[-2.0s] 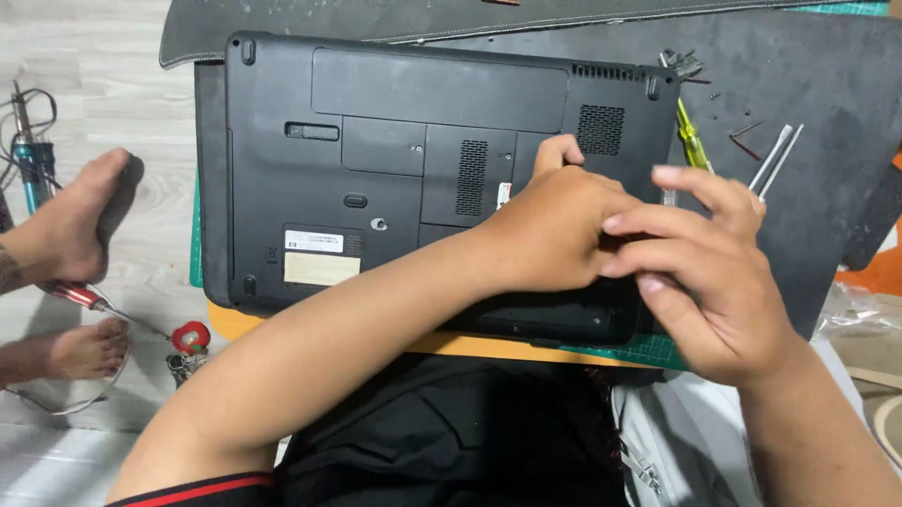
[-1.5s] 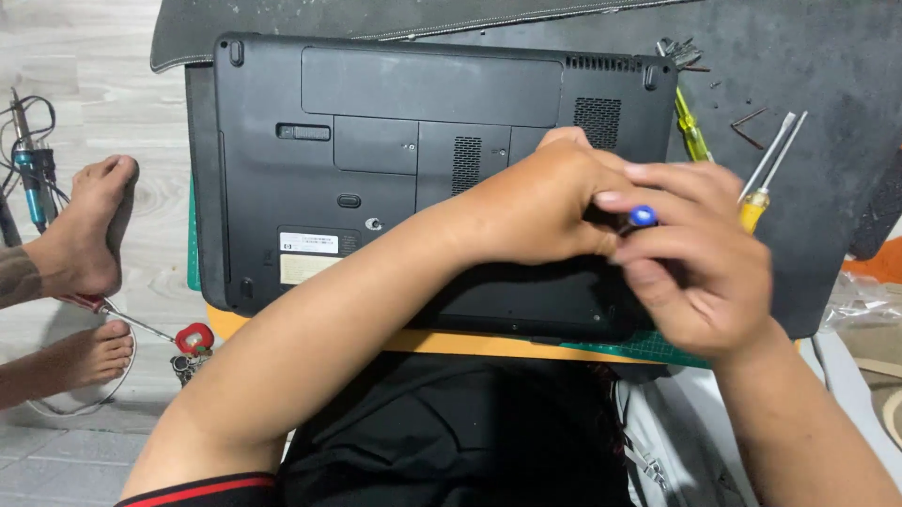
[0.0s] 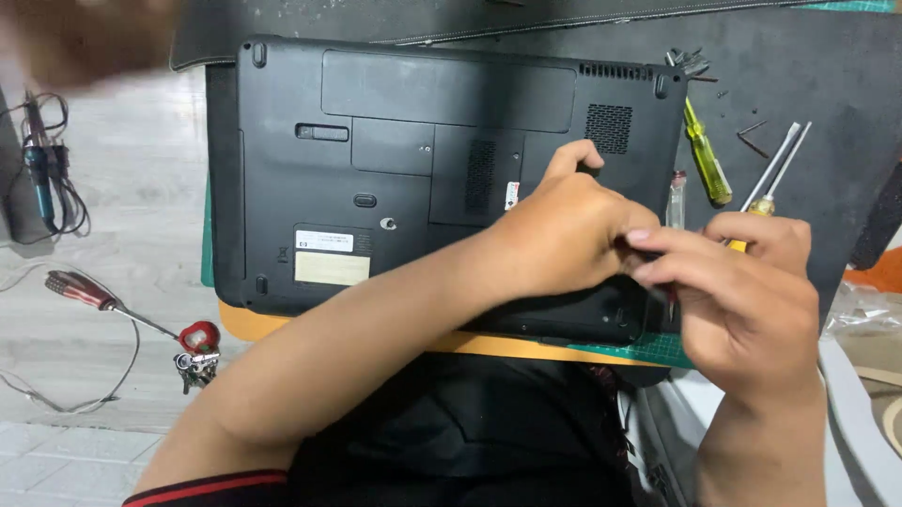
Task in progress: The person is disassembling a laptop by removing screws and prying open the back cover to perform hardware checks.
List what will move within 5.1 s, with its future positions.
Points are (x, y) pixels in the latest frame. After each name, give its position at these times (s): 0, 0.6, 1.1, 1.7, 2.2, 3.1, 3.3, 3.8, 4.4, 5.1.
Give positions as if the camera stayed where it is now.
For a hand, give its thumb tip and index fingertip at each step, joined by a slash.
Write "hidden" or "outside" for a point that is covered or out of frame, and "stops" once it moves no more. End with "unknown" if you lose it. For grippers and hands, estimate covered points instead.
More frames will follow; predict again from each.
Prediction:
black precision screwdriver with blue cap: hidden hidden (660, 253) (767, 326) (648, 328) (691, 273) (693, 260) (677, 254) (627, 250) (670, 276)
left hand: (623, 251)/(627, 261) (636, 250)/(642, 263) (542, 333)/(615, 235) (559, 309)/(583, 274) (556, 312)/(582, 282) (520, 339)/(554, 286) (530, 334)/(526, 248) (518, 312)/(514, 241) (515, 326)/(516, 220) (490, 327)/(519, 228)
right hand: (664, 273)/(642, 271) (655, 268)/(663, 253) (676, 262)/(680, 245) (827, 321)/(851, 283) (617, 347)/(626, 315) (714, 267)/(741, 259) (708, 248)/(732, 246) (679, 260)/(691, 240) (661, 262)/(636, 234) (694, 293)/(703, 277)

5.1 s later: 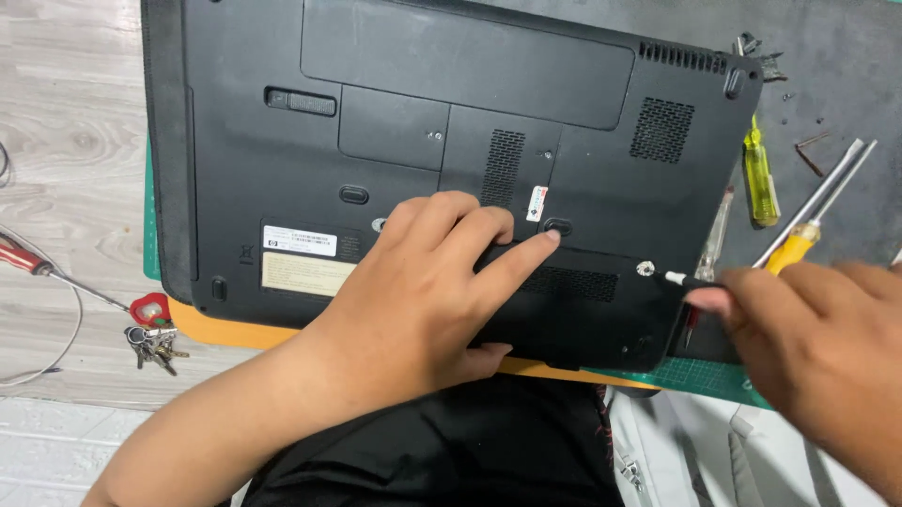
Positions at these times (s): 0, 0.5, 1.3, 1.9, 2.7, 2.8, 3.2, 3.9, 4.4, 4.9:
black precision screwdriver with blue cap: (700, 286) (663, 289) hidden hidden hidden hidden hidden hidden hidden hidden
left hand: (499, 344)/(549, 236) (500, 338)/(544, 240) (604, 293)/(617, 294) (620, 297)/(640, 286) (620, 268)/(658, 259) (634, 262)/(655, 254) (651, 254)/(648, 261) (676, 265)/(669, 256) (675, 260)/(681, 246) (692, 296)/(676, 251)
right hand: (726, 309)/(740, 292) (718, 350)/(664, 310) (671, 354)/(621, 299) (587, 330)/(572, 285) (658, 304)/(642, 252) (657, 298)/(640, 244) (706, 295)/(677, 224) (706, 304)/(653, 238) (693, 306)/(638, 235) (758, 281)/(703, 217)

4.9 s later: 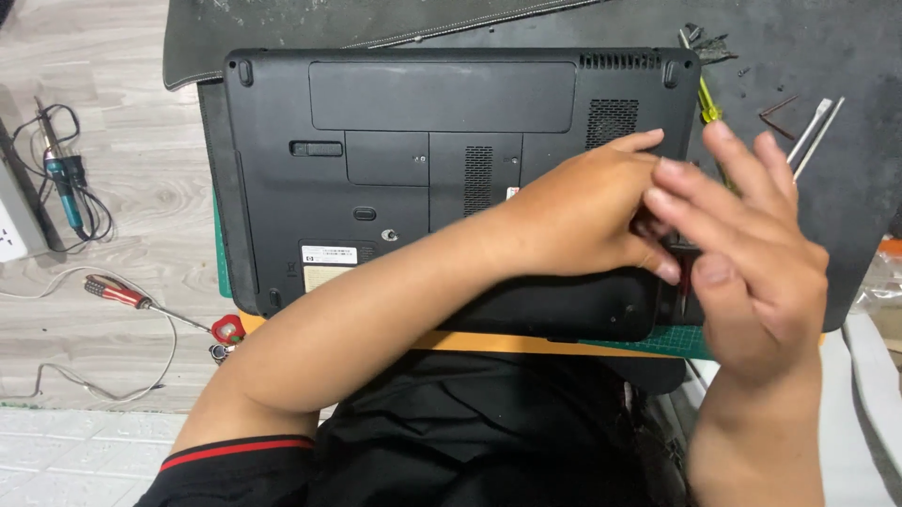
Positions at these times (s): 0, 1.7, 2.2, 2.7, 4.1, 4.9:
black laptop: (454, 194) hidden (437, 269) (399, 286) (436, 203) (436, 203)
black precision screwdriver with blue cap: hidden hidden (757, 357) (800, 347) (696, 278) (696, 278)
black vented laptop cover panel: (528, 299) (528, 299) (528, 299) (528, 299) (494, 322) (512, 304)
right hand: (695, 247)/(654, 199) (692, 345)/(664, 344) (797, 417)/(761, 364) (794, 387)/(808, 373) (612, 366)/(544, 364) (592, 350)/(580, 408)

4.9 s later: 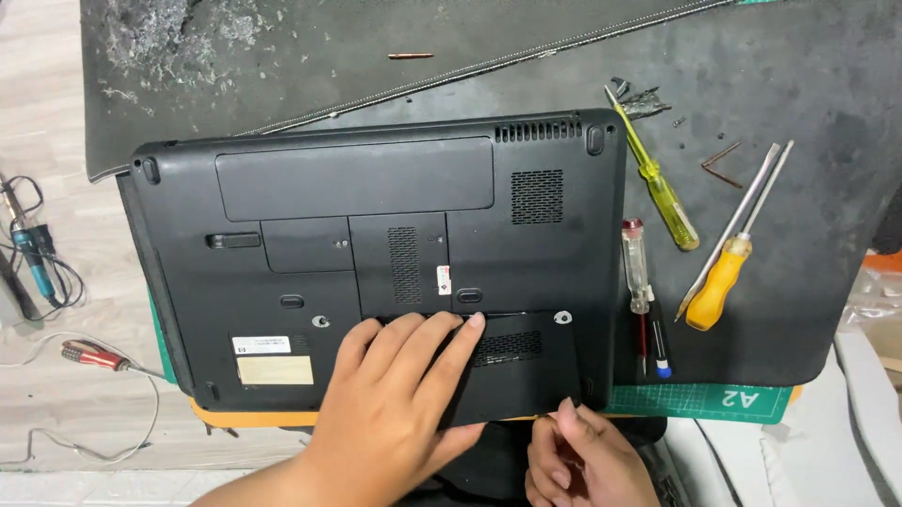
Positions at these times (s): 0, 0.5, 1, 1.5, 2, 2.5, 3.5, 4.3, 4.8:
yellow-handled screwdriver: (738, 246) (738, 246) (738, 246) (738, 246) (742, 248) outside (750, 372) (730, 384) (700, 426)
left hand: (478, 430)/(476, 320) (485, 422)/(487, 328) (486, 401)/(482, 317) (493, 409)/(481, 331) (492, 402)/(481, 328) (484, 404)/(476, 333) (494, 394)/(486, 328) (493, 390)/(491, 324) (501, 414)/(497, 326)
right hand: (569, 396)/(559, 459) (565, 399)/(543, 447) (635, 449)/(590, 438) (657, 366)/(678, 341) (708, 309)/(759, 278) outside (744, 388)/(795, 342) (710, 362)/(691, 360) (656, 422)/(655, 424)

